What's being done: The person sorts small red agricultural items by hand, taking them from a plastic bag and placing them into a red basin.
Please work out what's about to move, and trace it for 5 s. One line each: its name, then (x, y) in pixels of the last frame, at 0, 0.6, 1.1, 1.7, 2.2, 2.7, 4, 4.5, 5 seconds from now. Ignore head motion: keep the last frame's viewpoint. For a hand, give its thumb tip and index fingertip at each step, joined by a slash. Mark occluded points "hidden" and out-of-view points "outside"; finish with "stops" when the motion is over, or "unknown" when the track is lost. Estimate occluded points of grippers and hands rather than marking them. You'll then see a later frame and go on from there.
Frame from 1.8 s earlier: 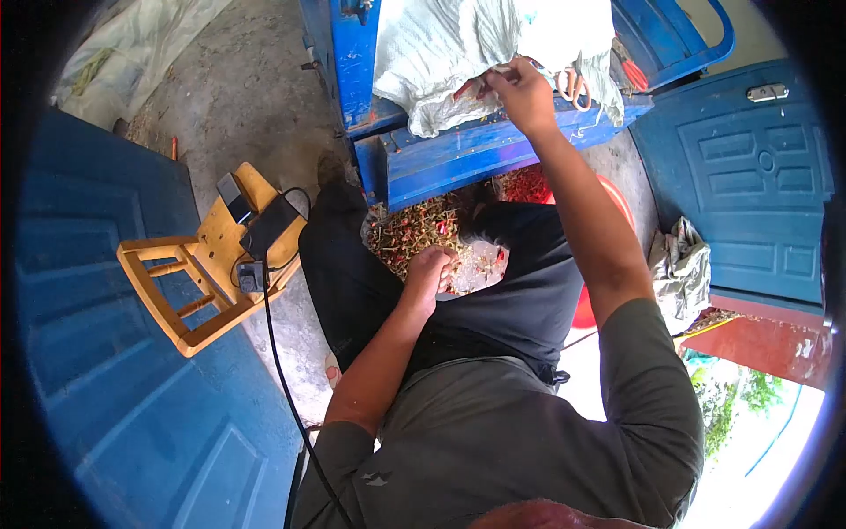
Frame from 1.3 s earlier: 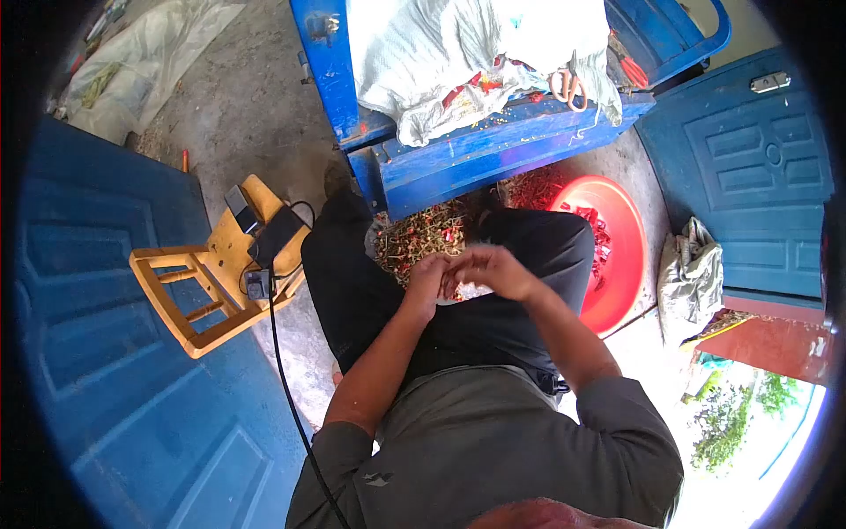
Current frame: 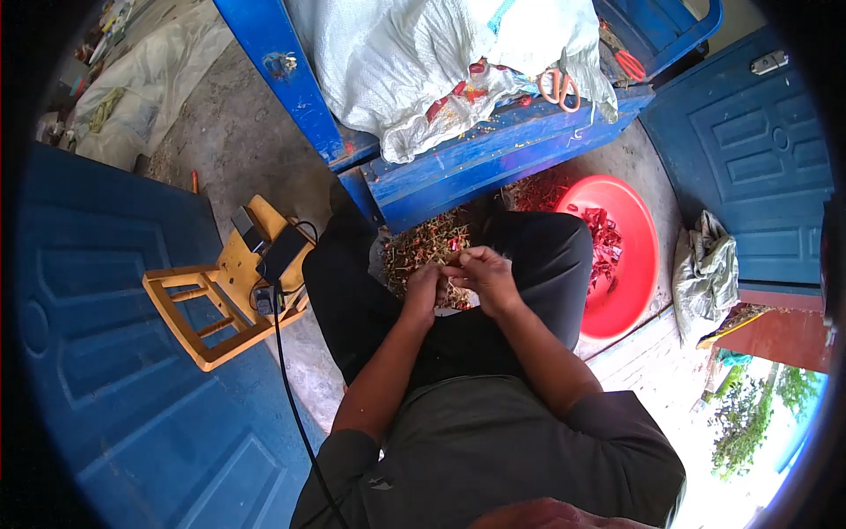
dried red chili pepper: (444, 274) (619, 231) hidden hidden hidden hidden hidden hidden hidden
small bunch of dried red chilies: (439, 106) (439, 106) (439, 106) (458, 97) (474, 123) (467, 128) (477, 149) (448, 273) (437, 293)
right hand: (466, 255)/(464, 255) (632, 216)/(628, 217) (529, 199)/(529, 187) (452, 107)/(464, 95) (481, 128)/(477, 109) (461, 131)/(465, 118) (475, 123)/(470, 125) (463, 278)/(459, 269) (443, 300)/(436, 287)

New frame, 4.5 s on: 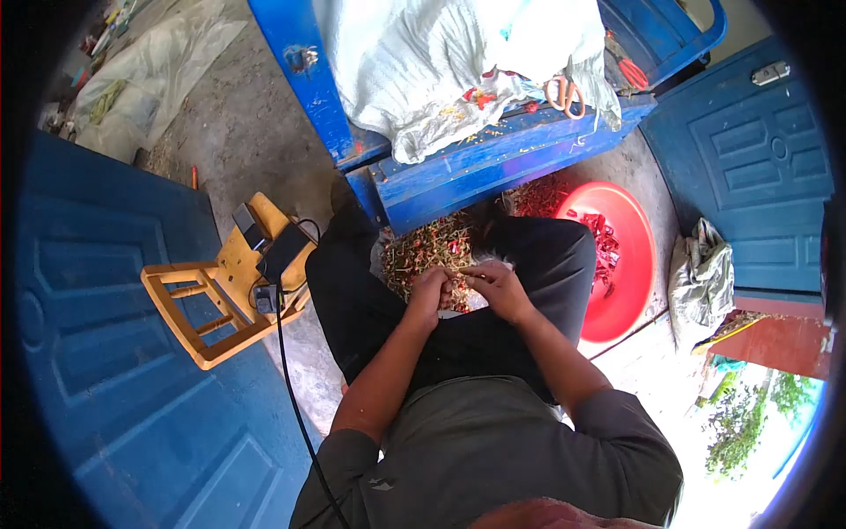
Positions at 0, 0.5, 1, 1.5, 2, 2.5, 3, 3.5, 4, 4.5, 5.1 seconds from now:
small bunch of dried red chilies: (452, 275) (442, 295) (442, 287) (447, 288) (450, 272) (465, 271) (468, 263) (454, 273) hidden hidden hidden
left hand: (445, 275)/(451, 276) (435, 272)/(445, 275) (433, 271)/(446, 272) (440, 279)/(449, 273) (444, 269)/(451, 272) (460, 273)/(465, 277) (463, 268)/(468, 268) (450, 275)/(452, 276) (459, 282)/(464, 280) (452, 284)/(457, 282) (451, 280)/(456, 278)
right hand: (468, 281)/(463, 271) (448, 301)/(440, 289) (446, 284)/(452, 275) (454, 275)/(449, 275) (457, 268)/(457, 260) (475, 254)/(466, 262) (493, 242)/(487, 244) (464, 268)/(465, 252) (560, 235)/(562, 225) (503, 123)/(509, 103) (491, 120)/(496, 115)

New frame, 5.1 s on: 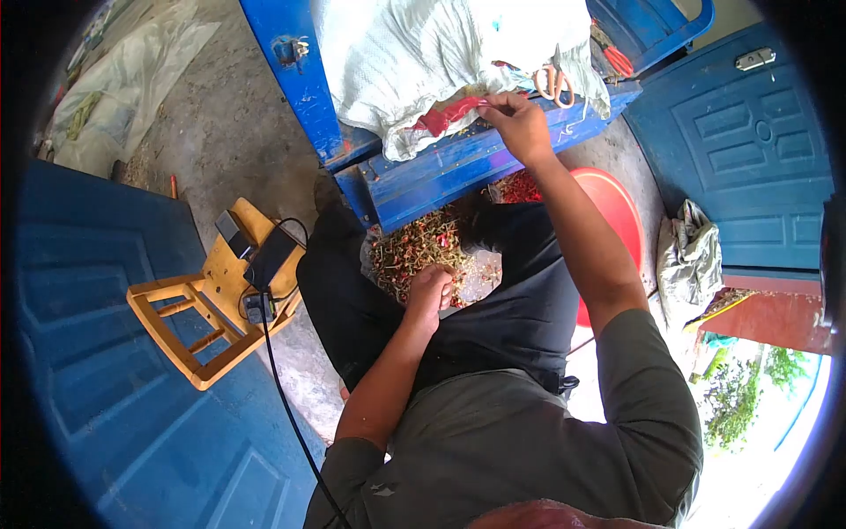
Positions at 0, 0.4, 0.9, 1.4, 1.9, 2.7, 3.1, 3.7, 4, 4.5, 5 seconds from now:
small bunch of dried red chilies: (460, 107) (460, 119) (497, 149) (483, 230) (439, 314) (439, 282) (439, 274) (449, 258) (434, 266) (449, 274) hidden
left hand: (449, 277)/(454, 275) (438, 286)/(443, 283) (435, 289)/(439, 287) (441, 285)/(446, 286) (433, 275)/(443, 275) (434, 273)/(443, 272) (436, 264)/(443, 262) (441, 256)/(448, 257) (426, 264)/(434, 268) (442, 266)/(450, 269) (452, 271)/(461, 274)
right hand: (484, 112)/(488, 106) (472, 128)/(475, 102) (488, 136)/(492, 120) (490, 224)/(486, 213) (452, 309)/(447, 301) (443, 268)/(445, 275) (447, 260)/(450, 259) (457, 236)/(456, 241) (466, 235)/(466, 227) (457, 267)/(455, 257) (596, 204)/(612, 185)

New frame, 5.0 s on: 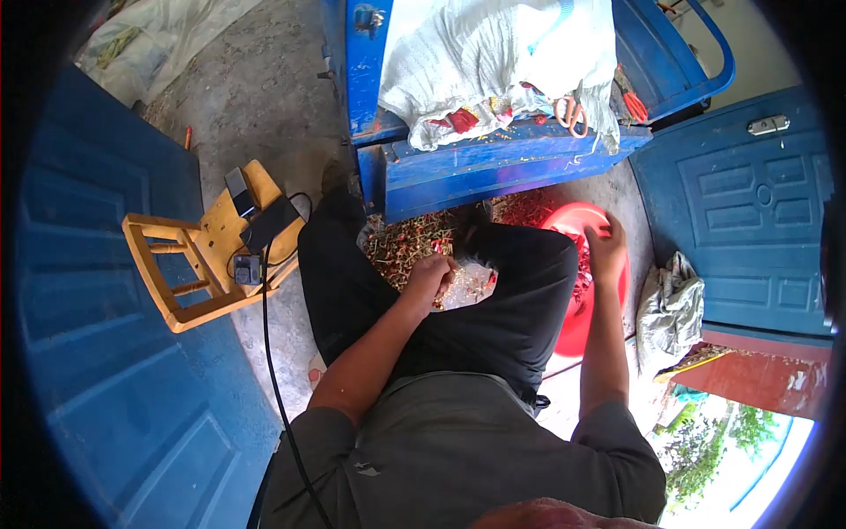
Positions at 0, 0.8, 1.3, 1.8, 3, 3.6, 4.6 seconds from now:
white woven plastic sack: (500, 58) (500, 58) (500, 58) (495, 41) (494, 58) stops
broad dried red chili pepper: (463, 120) (582, 207) hidden hidden hidden hidden hidden
long dried red chili pepper: hidden hidden hidden hidden (481, 155) (423, 290) (433, 268)
left hand: (447, 264)/(455, 269) (438, 265)/(446, 269) (425, 268)/(433, 271) (421, 263)/(430, 268) (430, 265)/(438, 269) (419, 262)/(429, 267) (426, 270)/(432, 261)
right hand: (592, 227)/(609, 212) (586, 211)/(592, 205) (469, 112)/(467, 102) (448, 92)/(446, 80) (507, 162)/(503, 151) (436, 289)/(427, 280) (437, 258)/(433, 262)

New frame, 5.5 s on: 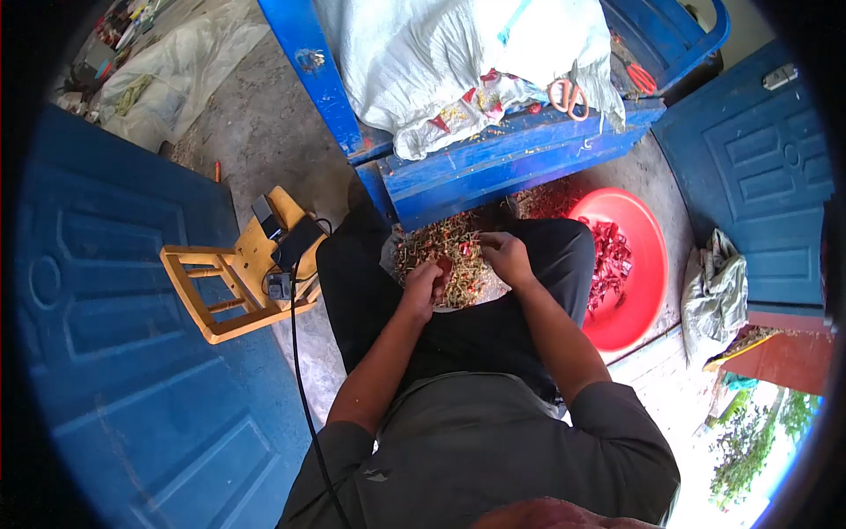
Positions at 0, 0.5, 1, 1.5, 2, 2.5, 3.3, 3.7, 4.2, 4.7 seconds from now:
small bunch of dried red chilies: hidden hidden hidden (446, 117) (447, 138) (459, 219) (440, 275) (441, 273) (446, 268) (445, 265)
left hand: (438, 271)/(444, 266) (449, 264)/(453, 268) (462, 267)/(463, 276) (438, 265)/(440, 275) (441, 269)/(443, 279) (440, 265)/(442, 274) (434, 260)/(443, 261) (434, 267)/(439, 264) (443, 268)/(449, 264) (444, 258)/(451, 259)
right hand: (481, 244)/(484, 238) (461, 259)/(460, 252) (577, 197)/(586, 183) (452, 135)/(451, 124) (444, 142)/(450, 122) (463, 205)/(468, 196) (439, 268)/(443, 261) (443, 260)/(443, 260) (453, 252)/(448, 255) (451, 259)/(454, 255)

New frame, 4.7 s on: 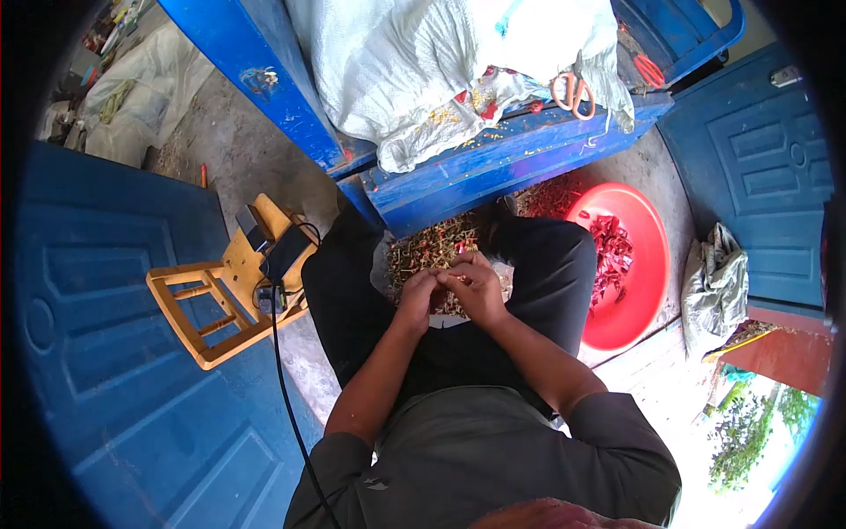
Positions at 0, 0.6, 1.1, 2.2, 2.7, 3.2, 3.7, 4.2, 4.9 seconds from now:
small bunch of dried red chilies: hidden hidden hidden (488, 110) (488, 110) (483, 106) (487, 129) (480, 141) (430, 306)
left hand: (438, 275)/(445, 275) (439, 279)/(447, 273) (439, 280)/(445, 276) (432, 282)/(437, 279) (442, 283)/(447, 283) (429, 288)/(434, 284) (433, 284)/(439, 284) (433, 285)/(439, 285) (420, 276)/(432, 281)
right hand: (445, 279)/(448, 274) (461, 260)/(457, 266) (456, 265)/(460, 273) (447, 270)/(448, 268) (606, 229)/(606, 222) (473, 101)/(482, 98) (485, 133)/(489, 121) (474, 130)/(481, 125) (430, 312)/(423, 300)

